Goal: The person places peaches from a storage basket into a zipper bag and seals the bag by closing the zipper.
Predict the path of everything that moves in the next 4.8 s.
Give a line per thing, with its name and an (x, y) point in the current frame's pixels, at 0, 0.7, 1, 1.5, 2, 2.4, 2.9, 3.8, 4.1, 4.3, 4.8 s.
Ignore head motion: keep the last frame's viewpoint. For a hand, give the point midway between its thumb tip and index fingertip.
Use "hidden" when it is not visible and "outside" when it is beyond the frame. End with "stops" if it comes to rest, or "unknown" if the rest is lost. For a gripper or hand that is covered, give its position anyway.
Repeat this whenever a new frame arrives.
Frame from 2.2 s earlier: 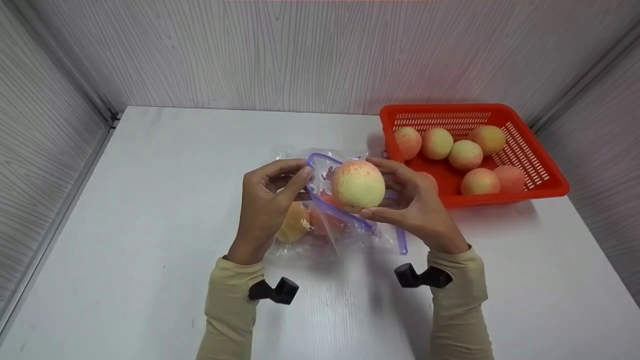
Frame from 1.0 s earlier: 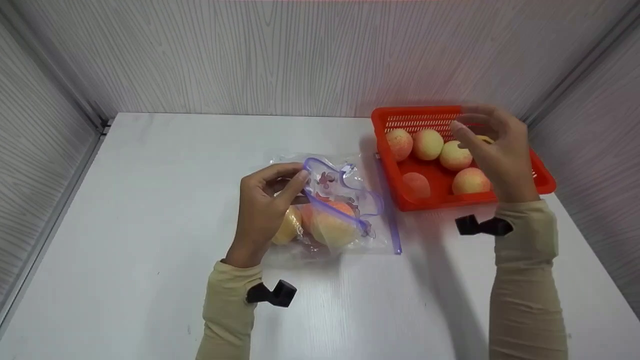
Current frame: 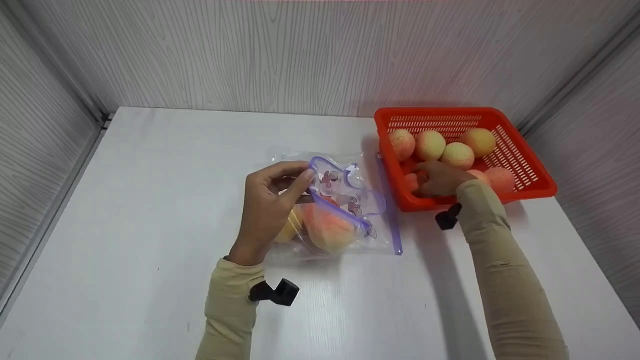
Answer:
clear zipper bag with purple seal: (324, 210) (325, 211) (324, 210) (324, 211) (323, 212) (322, 212) (322, 212) (321, 208) (321, 207) (317, 205) (307, 196)
yellow and pink peach: (331, 229) (331, 229) (331, 229) (331, 229) (331, 229) (331, 229) (331, 229) (331, 229) (331, 229) (322, 232) (298, 228)
red-orange peach: (423, 172) (429, 151) (407, 156) (377, 173) (364, 183) (360, 186) (352, 190) (322, 206) (322, 206) (320, 205) (310, 198)
golden yellow peach: (287, 226) (287, 226) (287, 226) (287, 226) (287, 226) (287, 226) (287, 226) (287, 226) (287, 226) (282, 222) (269, 214)
left hand: (311, 167) (311, 167) (310, 167) (310, 167) (310, 167) (311, 167) (311, 167) (305, 165) (303, 166) (295, 162) (273, 153)

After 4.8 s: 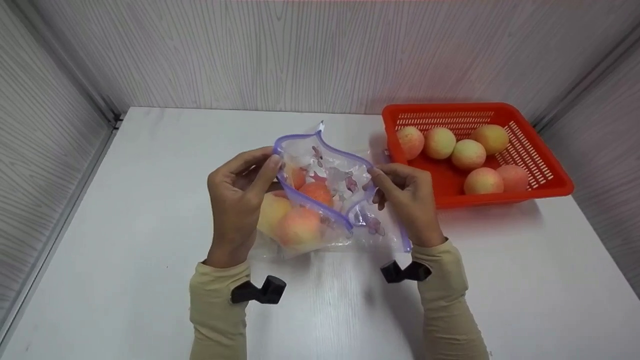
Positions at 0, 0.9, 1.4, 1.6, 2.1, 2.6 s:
clear zipper bag with purple seal: (312, 195) (323, 204) stops
pale yellow peach with pink blush: (483, 182) (483, 182) (483, 182) (482, 181) (474, 179) (485, 150)
golden yellow peach: (273, 213) (289, 218) stops
left hand: (277, 152) (302, 157) stops
right hand: (366, 168) (469, 116) (470, 163) (467, 175) (458, 173) (482, 136)

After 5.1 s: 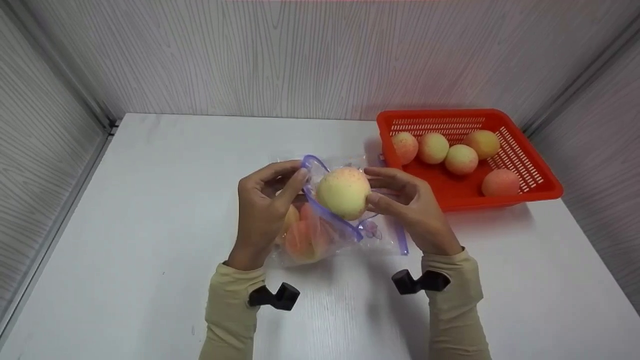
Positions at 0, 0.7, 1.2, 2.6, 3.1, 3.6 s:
pale yellow peach with pink blush: (343, 193) (344, 221) stops
pale yellow peach with pink side: (500, 183) (500, 183) hidden (491, 183) (500, 165) (497, 141)
right hand: (362, 179) (368, 180) (459, 131) (481, 182) (493, 158) (494, 133)

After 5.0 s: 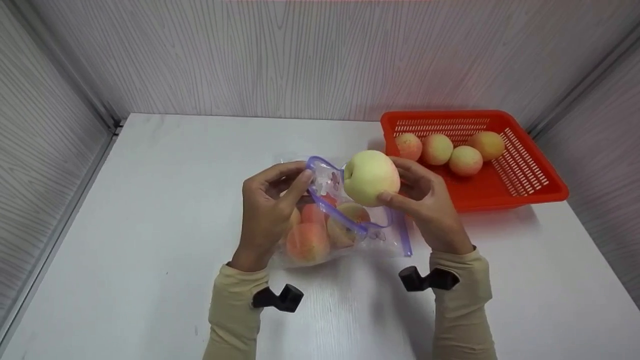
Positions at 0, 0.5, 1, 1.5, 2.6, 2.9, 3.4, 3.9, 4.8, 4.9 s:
clear zipper bag with purple seal: (325, 212) (325, 213) (326, 214) (326, 214) (323, 212) (322, 204) (319, 195) (323, 191) stops
yellow and pink peach: (307, 242) (307, 242) (307, 242) (307, 242) (307, 242) (303, 237) (324, 228) (348, 212) (351, 203) (351, 201)
pale yellow peach with pink blush: (348, 224) (348, 224) (348, 224) (348, 224) (348, 224) (342, 215) (341, 186) (326, 168) (318, 173) (316, 174)
pale yellow peach with pink side: (371, 178) (359, 187) (357, 191) (309, 211) (309, 211) (304, 197) (293, 193) (293, 211) (300, 218) (301, 221)
golden yellow peach: (292, 221) (292, 221) (292, 221) hidden hidden hidden (284, 238) (317, 243) (330, 239) (331, 238)
left hand: (308, 168) (308, 168) (309, 168) (310, 169) (306, 162) (305, 150) (291, 132) (280, 148) (271, 152) (270, 152)
right hand: (378, 172) (365, 180) (364, 181) (366, 180) (342, 227) (345, 214) (357, 171) (368, 137) (380, 135) (382, 134)

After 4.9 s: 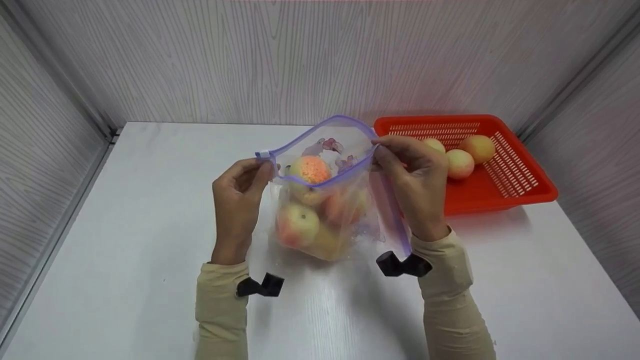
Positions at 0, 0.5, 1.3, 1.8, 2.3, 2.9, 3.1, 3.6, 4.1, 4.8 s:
clear zipper bag with purple seal: (322, 193) (331, 193) (340, 201) (338, 199) (328, 202) stops
pale yellow peach with pink blush: (311, 179) (326, 186) (352, 195) (351, 196) (348, 203) hidden hidden hidden hidden (349, 208)
pale yellow peach with pink side: (297, 225) (316, 231) (324, 227) (320, 230) stops
golden yellow peach: (327, 241) (347, 237) (351, 232) (350, 233) hidden hidden hidden hidden hidden hidden
pink-red peach: hidden (304, 199) (318, 194) (315, 195) (315, 196) hidden hidden hidden (312, 198) (316, 195)
right hand: (374, 139) (407, 135) (429, 148) (428, 152) (322, 141) (275, 158) (278, 158) (287, 157) (298, 157) (320, 156)

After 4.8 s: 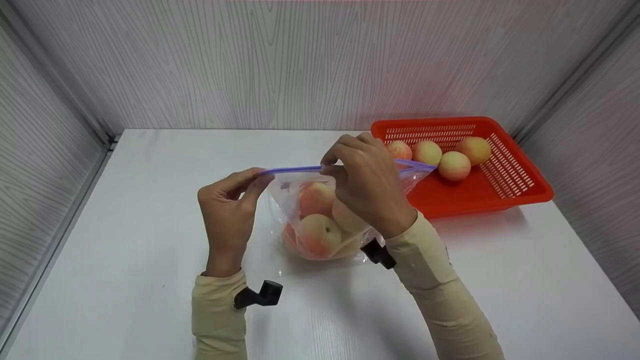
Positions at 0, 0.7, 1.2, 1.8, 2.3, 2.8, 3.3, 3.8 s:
clear zipper bag with purple seal: (330, 210) (333, 211) (334, 211) (336, 210) (334, 210) (332, 211) (324, 183) (317, 151)
pale yellow peach with pink blush: (349, 212) (357, 208) (356, 211) (354, 212) (353, 210) (353, 209) (343, 185) (320, 154)
pale yellow peach with pink side: (319, 236) (318, 236) (318, 236) (316, 237) (315, 236) (314, 236) (305, 205) (288, 157)
golden yellow peach: hidden (349, 244) (348, 245) (347, 246) (346, 245) (343, 244) (336, 225) (312, 190)
pink-red peach: (316, 199) (317, 199) (317, 199) (317, 199) (315, 199) (316, 199) (312, 173) hidden
left hand: (266, 168) (264, 168) (261, 168) (257, 167) (256, 169) (255, 166) (233, 153) (271, 154)
right hand: (319, 161) (357, 161) (386, 160) (419, 160) (388, 161) (349, 171) (340, 133) (324, 101)

